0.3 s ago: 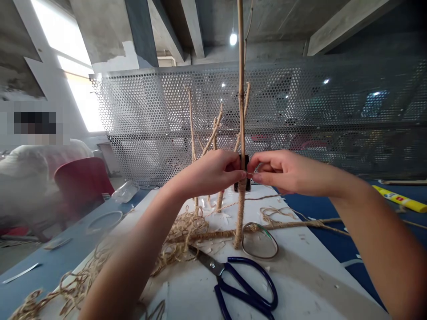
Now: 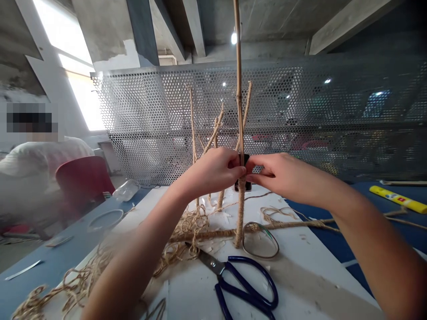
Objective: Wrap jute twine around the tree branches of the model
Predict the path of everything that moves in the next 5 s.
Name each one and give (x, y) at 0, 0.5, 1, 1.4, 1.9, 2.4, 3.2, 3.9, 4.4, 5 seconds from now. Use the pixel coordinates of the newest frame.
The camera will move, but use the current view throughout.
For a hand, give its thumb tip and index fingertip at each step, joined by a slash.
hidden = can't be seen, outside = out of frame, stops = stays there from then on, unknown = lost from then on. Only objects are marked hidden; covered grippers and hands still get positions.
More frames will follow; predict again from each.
forked branch partly wrapped in twine: (241, 129) (245, 127) (246, 127) (263, 129) (256, 127) (258, 125) (257, 125) (255, 123) (266, 124) (263, 124)
left hand: (243, 169)/(235, 178) (242, 167)/(239, 172) (251, 173)/(239, 177) (248, 181)/(248, 184) (249, 176)/(246, 182) (255, 177)/(250, 182) (253, 176)/(250, 178) (252, 176)/(246, 178) (254, 173)/(242, 176) (244, 171)/(242, 176)
right hand: (250, 177)/(251, 182) (253, 172)/(257, 185) (249, 177)/(267, 186) (250, 181)/(257, 191) (252, 177)/(259, 189) (258, 171)/(259, 184) (260, 171)/(264, 181) (255, 175)/(255, 182) (254, 171)/(262, 181) (251, 170)/(266, 182)

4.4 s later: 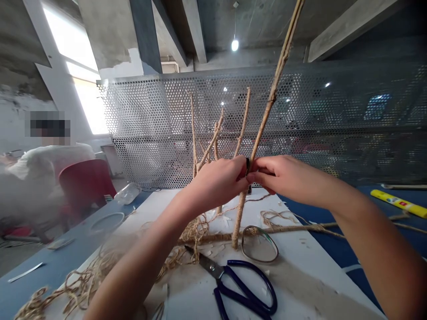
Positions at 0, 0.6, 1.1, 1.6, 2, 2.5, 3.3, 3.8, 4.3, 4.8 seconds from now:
forked branch partly wrapped in twine: (261, 132) (258, 132) (257, 132) (255, 132) (252, 133) (244, 133) (247, 132) (247, 132) (243, 130) (241, 129)
left hand: (251, 177)/(239, 180) (241, 175)/(240, 180) (239, 174)/(241, 178) (244, 169)/(254, 167) (245, 169)/(244, 170) (250, 169)/(240, 174) (252, 158)/(236, 166) (248, 158)/(235, 166) (247, 153)/(232, 162) (243, 153)/(239, 166)
right hand: (250, 176)/(259, 185) (248, 175)/(262, 187) (247, 175)/(256, 187) (246, 176)/(257, 189) (245, 175)/(259, 189) (244, 180)/(251, 192) (244, 180)/(245, 190) (245, 178)/(249, 186) (237, 179)/(241, 184) (238, 179)/(242, 185)

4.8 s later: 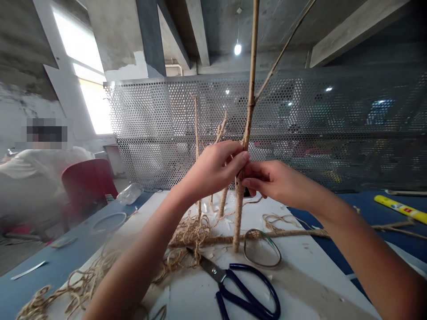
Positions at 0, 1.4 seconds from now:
left hand: (249, 157)/(245, 169) (244, 158)/(236, 166)

